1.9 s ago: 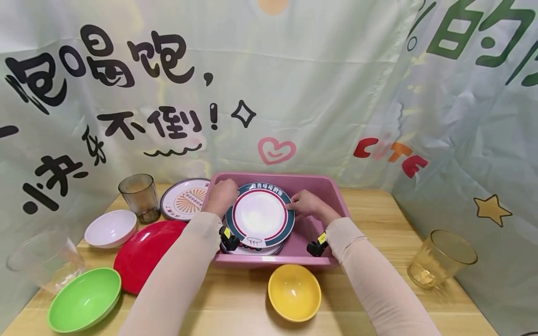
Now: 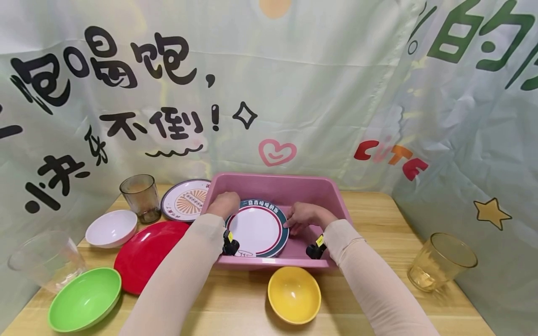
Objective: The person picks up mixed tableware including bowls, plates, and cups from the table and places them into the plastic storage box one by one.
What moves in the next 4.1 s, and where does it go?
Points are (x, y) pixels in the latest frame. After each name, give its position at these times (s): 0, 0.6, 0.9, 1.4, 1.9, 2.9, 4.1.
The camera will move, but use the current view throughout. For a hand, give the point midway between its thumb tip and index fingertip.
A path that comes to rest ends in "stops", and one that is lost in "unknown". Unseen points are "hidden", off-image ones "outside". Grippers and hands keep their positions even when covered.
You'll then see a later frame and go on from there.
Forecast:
left hand: (238, 210) (237, 211) (240, 207) (240, 199) (235, 190) (199, 190) (152, 229)
right hand: (288, 229) (287, 228) (290, 217) (299, 207) (315, 200) (351, 202) (353, 215)

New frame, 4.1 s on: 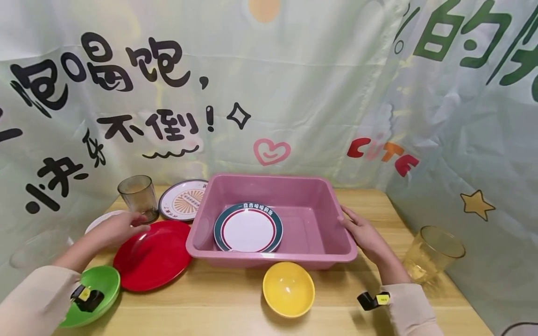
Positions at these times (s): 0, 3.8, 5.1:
red plate: (155, 256) (134, 234) (143, 193)
left hand: (149, 228) (106, 215) (108, 183)

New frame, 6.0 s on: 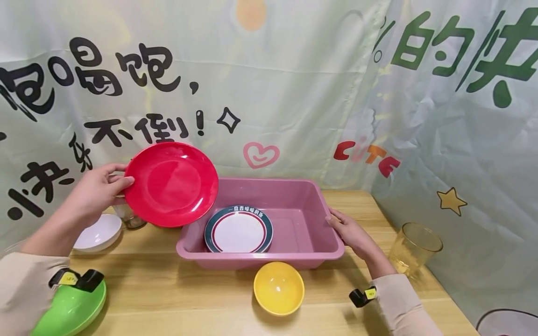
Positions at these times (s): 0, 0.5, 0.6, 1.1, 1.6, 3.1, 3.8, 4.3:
red plate: (171, 185) (191, 181) (194, 181) (208, 181) (222, 179) (247, 177) (249, 188) (246, 196)
left hand: (138, 174) (160, 171) (163, 172) (178, 171) (192, 169) (221, 172) (223, 174) (221, 184)
right hand: (332, 213) (330, 214) (330, 214) (330, 196) (304, 183) (282, 174) (280, 181) (277, 190)

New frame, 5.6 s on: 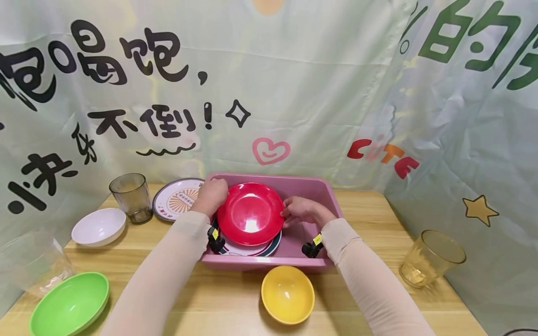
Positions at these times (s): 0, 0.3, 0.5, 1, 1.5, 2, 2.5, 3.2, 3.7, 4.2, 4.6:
red plate: (250, 214) (250, 218) (250, 222) (250, 225) (249, 225) (249, 225) (249, 226) (247, 229) stops
left hand: (226, 193) (227, 196) (227, 199) (228, 205) (226, 206) (225, 208) (225, 209) (224, 210) (226, 211) (232, 201) (225, 190)
right hand: (284, 215) (284, 219) (284, 221) (284, 225) (285, 223) (284, 224) (284, 227) (281, 225) (287, 211) (294, 201) (309, 198)

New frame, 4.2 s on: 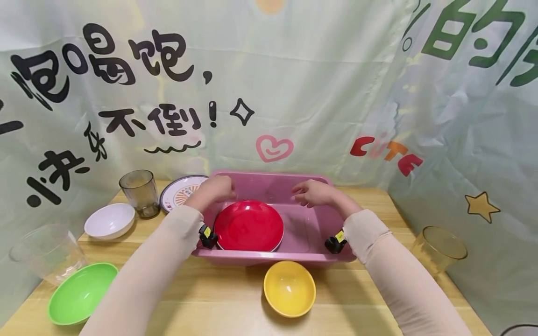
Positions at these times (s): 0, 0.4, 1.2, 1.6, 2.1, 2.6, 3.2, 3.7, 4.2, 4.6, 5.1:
left hand: (236, 198) (229, 186) (200, 187) (190, 190) (179, 196) (171, 203) (168, 209) (172, 211) (174, 212) (171, 209) (166, 203)
right hand: (297, 198) (312, 195) (333, 200) (343, 204) (343, 208) stops

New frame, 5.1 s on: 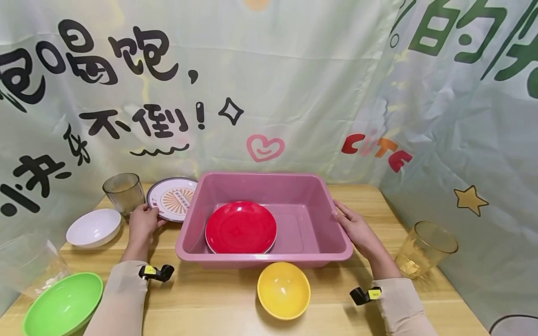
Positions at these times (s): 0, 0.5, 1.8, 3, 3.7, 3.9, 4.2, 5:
white plate with orange sunburst: (176, 199) (175, 197) (162, 180) (166, 164) (187, 167) (192, 169) (196, 171) (214, 177)
left hand: (154, 207) (153, 201) (134, 186) (134, 167) (152, 163) (157, 164) (163, 164) (182, 165)
right hand: (339, 206) (338, 206) (338, 207) (339, 208) (339, 208) (338, 208) (337, 209) (316, 184)

